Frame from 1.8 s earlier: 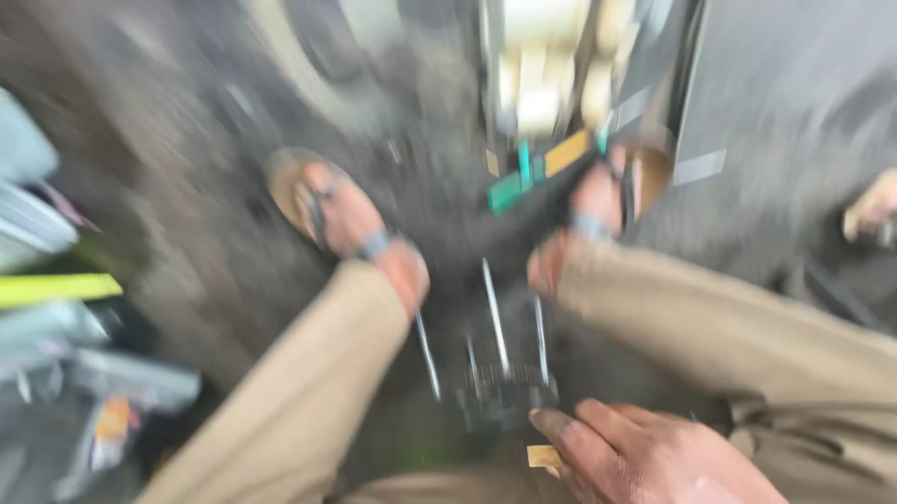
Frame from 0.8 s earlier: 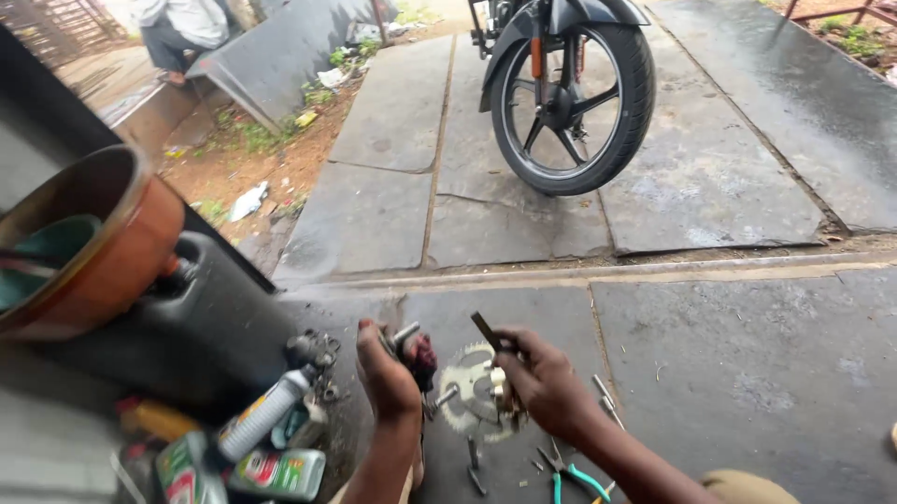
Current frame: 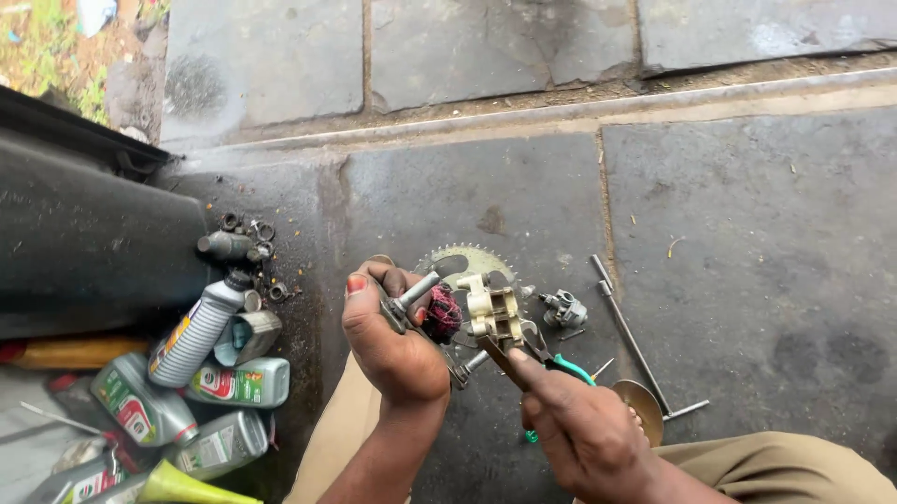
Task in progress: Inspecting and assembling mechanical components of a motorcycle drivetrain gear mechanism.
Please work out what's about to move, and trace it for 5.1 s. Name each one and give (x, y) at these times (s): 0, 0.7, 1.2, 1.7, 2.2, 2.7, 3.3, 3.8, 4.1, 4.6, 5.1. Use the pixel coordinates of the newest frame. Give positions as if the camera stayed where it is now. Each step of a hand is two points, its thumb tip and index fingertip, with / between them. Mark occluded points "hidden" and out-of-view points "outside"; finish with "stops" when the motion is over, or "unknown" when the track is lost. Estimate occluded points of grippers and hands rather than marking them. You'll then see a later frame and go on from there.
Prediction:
metal caliper bracket with two pins: (415, 325) (408, 325) (433, 391) (463, 341) (488, 360) (512, 353) (486, 376) (489, 379) (475, 367) (454, 369) (429, 339)
small flat brownish file: (505, 364) (461, 377) (480, 363) (574, 323) (529, 333) (524, 337) (519, 351) (513, 365) (509, 356) (506, 339) (491, 347)
red and dark blue rag: (440, 314) (438, 326) (445, 316) (463, 333) (491, 365) (491, 406) (492, 453) hidden hidden hidden (450, 400)
left hand: (356, 281)/(395, 293) (355, 293)/(390, 306) (435, 370)/(431, 362) (436, 308)/(446, 316) (458, 314)/(481, 338) (509, 348)/(506, 349) (450, 302)/(529, 355) (483, 322)/(497, 342) (452, 309)/(488, 329) (422, 296)/(455, 293) (363, 277)/(421, 275)
right hand: (532, 396)/(524, 341) (508, 404)/(489, 355) (516, 408)/(502, 360) (583, 364)/(585, 309) (538, 375)/(544, 321) (543, 370)/(529, 383) (507, 437)/(519, 405) (526, 397)/(524, 385) (517, 382)/(503, 378) (521, 373)/(495, 354) (524, 392)/(510, 340)

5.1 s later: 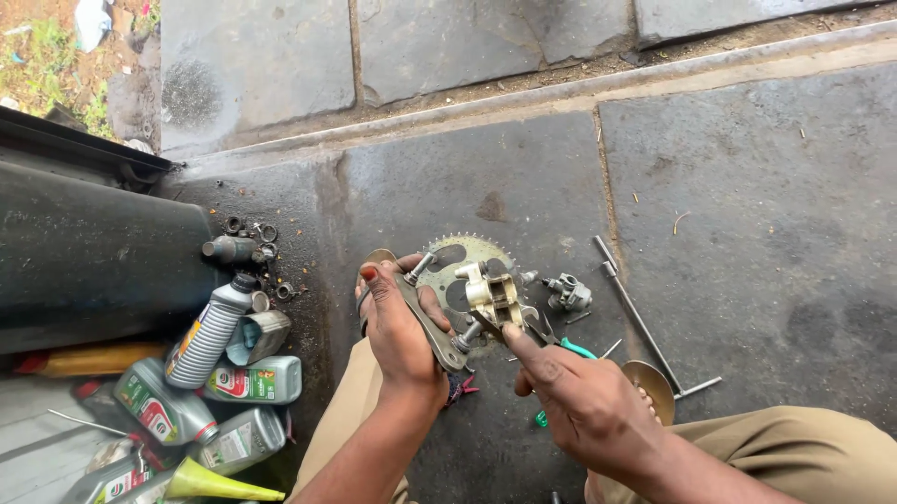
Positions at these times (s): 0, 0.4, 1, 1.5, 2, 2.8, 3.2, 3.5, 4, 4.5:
metal caliper bracket with two pins: (432, 325) (435, 325) (446, 320) (451, 323) (456, 325) (462, 323) (466, 324) (471, 332) (458, 292) (442, 288)
small flat brownish file: (495, 330) (492, 312) (484, 330) (526, 289) (493, 319) (503, 318) (509, 295) (529, 275) (504, 296) hidden
left hand: (360, 264)/(422, 260) (371, 264)/(423, 258) (411, 299)/(424, 246) (414, 285)/(416, 238) (423, 288)/(425, 239) (435, 281)/(430, 240) (436, 283)/(433, 243) (445, 290)/(441, 244) (469, 298)/(453, 249) (455, 297)/(441, 250)
right hand: (532, 376)/(513, 322) (529, 373)/(504, 317) (536, 371)/(505, 328) (558, 315)/(541, 294) (523, 343)/(509, 308) (510, 355)/(499, 339) (508, 334)/(504, 328) (536, 312)/(531, 287) (511, 367)/(497, 300) (495, 373)/(482, 300)

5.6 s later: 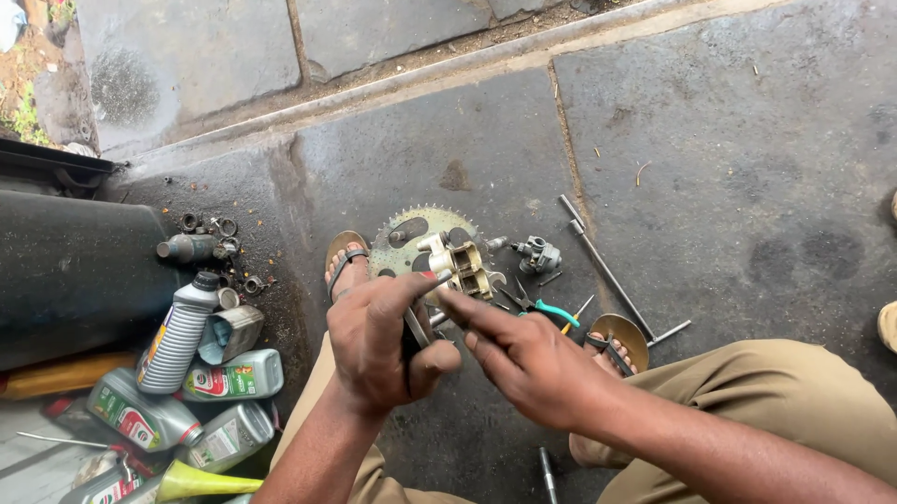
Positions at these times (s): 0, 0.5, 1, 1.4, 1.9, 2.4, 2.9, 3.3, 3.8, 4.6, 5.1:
metal caliper bracket with two pins: (418, 328) (422, 324) (418, 316) (406, 324) (401, 305) (409, 310) (458, 283) (478, 321) (450, 314) (451, 323) (430, 315)
small flat brownish file: hidden hidden hidden (471, 280) (469, 297) (486, 301) (515, 260) (511, 259) (500, 288) (514, 255) (516, 256)
left hand: (450, 351)/(421, 271) (459, 360)/(429, 275) (453, 354)/(427, 272) (436, 354)/(412, 269) (408, 305)/(401, 245) (357, 251)/(394, 226) (419, 266)/(428, 233) (469, 269)/(472, 256) (422, 261)/(446, 241) (429, 261)/(457, 242) (400, 250)/(437, 239)
right hand: (467, 346)/(440, 291) (477, 348)/(444, 285) (474, 356)/(437, 286) (485, 314)/(486, 251) (491, 316)/(477, 291) (469, 328)/(470, 291) (508, 274)/(497, 291) (498, 273)/(491, 296) (464, 315)/(460, 296) (506, 254)/(481, 302) (505, 258)/(480, 306)

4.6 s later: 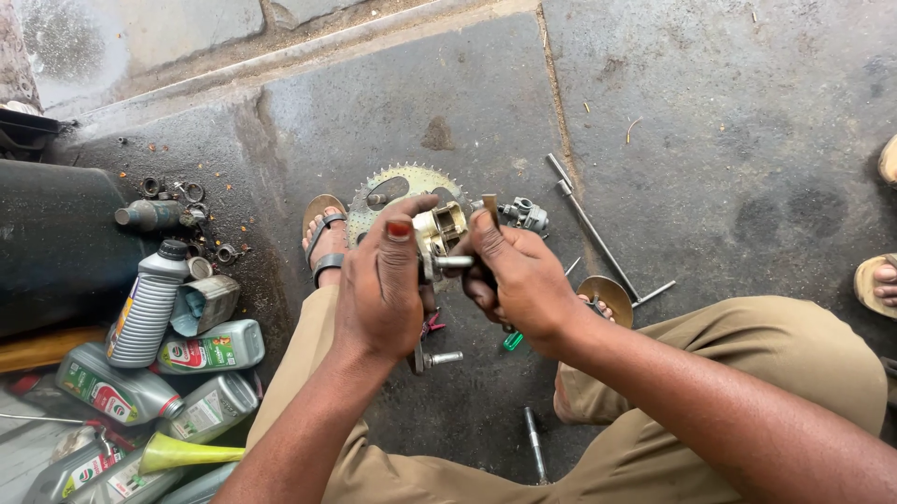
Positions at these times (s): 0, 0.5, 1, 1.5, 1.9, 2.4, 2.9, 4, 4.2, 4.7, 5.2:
metal caliper bracket with two pins: (426, 291) (404, 284) (394, 279) (398, 275) (418, 284) (413, 277) stops
small flat brownish file: (492, 216) (494, 217) (495, 228) (453, 229) (443, 246) (447, 242) (454, 230) (464, 217) (455, 228) (452, 230) (448, 236)
left hand: (399, 225)/(431, 204) (365, 214)/(408, 201) (351, 214)/(403, 200) (349, 233)/(389, 190) (389, 245)/(367, 162) (379, 245)/(361, 161) (369, 238)/(362, 167) (374, 239)/(371, 166) (377, 239)/(376, 168) (380, 235)/(380, 169) (384, 232)/(382, 171)
right hand: (483, 215)/(459, 267) (482, 219)/(458, 271) (460, 260)/(468, 231) (473, 270)/(454, 213) (471, 279)/(445, 227) (471, 290)/(440, 236) (490, 255)/(466, 215) (496, 236)/(469, 228) (495, 239)/(466, 232) (485, 255)/(467, 233) (474, 269)/(456, 235)

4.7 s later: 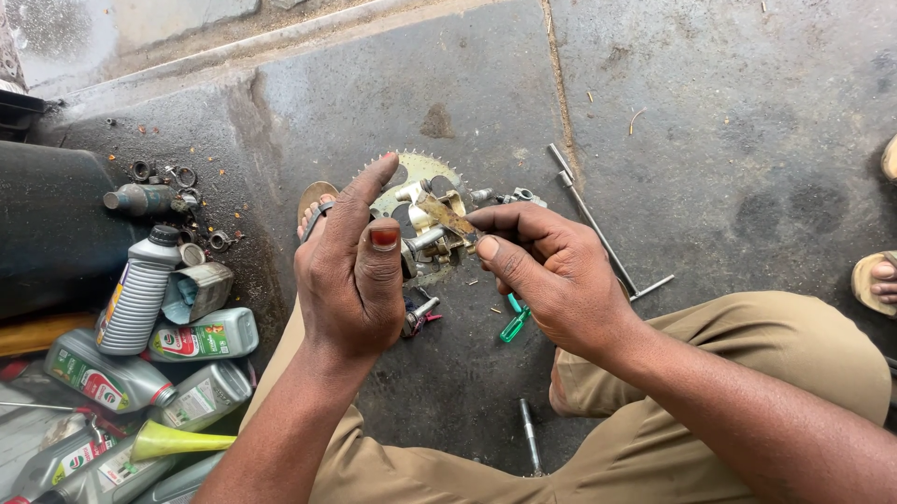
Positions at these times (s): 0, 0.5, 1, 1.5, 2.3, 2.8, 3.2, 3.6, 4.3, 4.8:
small flat brownish file: (454, 221) (450, 228) (447, 236) (459, 227) (443, 245) (452, 233) (453, 229) (453, 228) (451, 230) (441, 242)
left hand: (382, 226)/(381, 158) (386, 223)/(383, 160) (390, 220)/(391, 164) (388, 220)/(392, 163) (388, 220)/(382, 163) (383, 213)/(351, 141) (390, 212)/(352, 145) (390, 213)/(352, 140) (387, 210)/(366, 147) (388, 211)/(374, 152)
right hand: (488, 248)/(470, 225) (476, 262)/(458, 227) (470, 274)/(455, 226) (477, 269)/(465, 209) (467, 285)/(451, 222) (471, 278)/(458, 214) (475, 275)/(462, 211) (473, 275)/(461, 213) (472, 274)/(458, 215) (464, 287)/(448, 224)

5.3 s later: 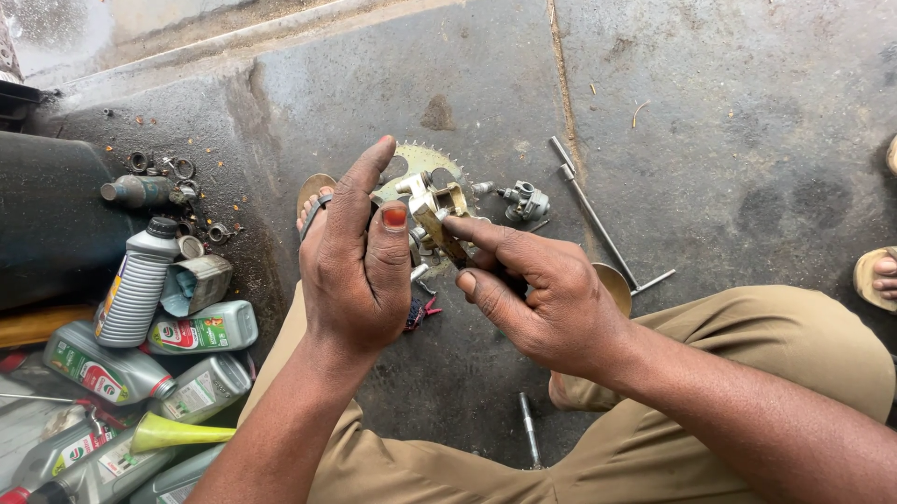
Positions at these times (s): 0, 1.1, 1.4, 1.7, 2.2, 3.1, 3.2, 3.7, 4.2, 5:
small flat brownish file: (443, 238) (451, 232) (440, 250) (463, 212) (455, 242) (469, 206) (465, 206) (462, 212) (461, 214) (447, 230)
right hand: (467, 283)/(452, 220) (471, 275)/(461, 215) (459, 291)/(450, 229) (478, 257)/(465, 201) (465, 267)/(451, 213) (495, 241)/(469, 189) (493, 243)/(467, 192) (482, 245)/(462, 198) (482, 249)/(461, 201) (476, 273)/(453, 214)

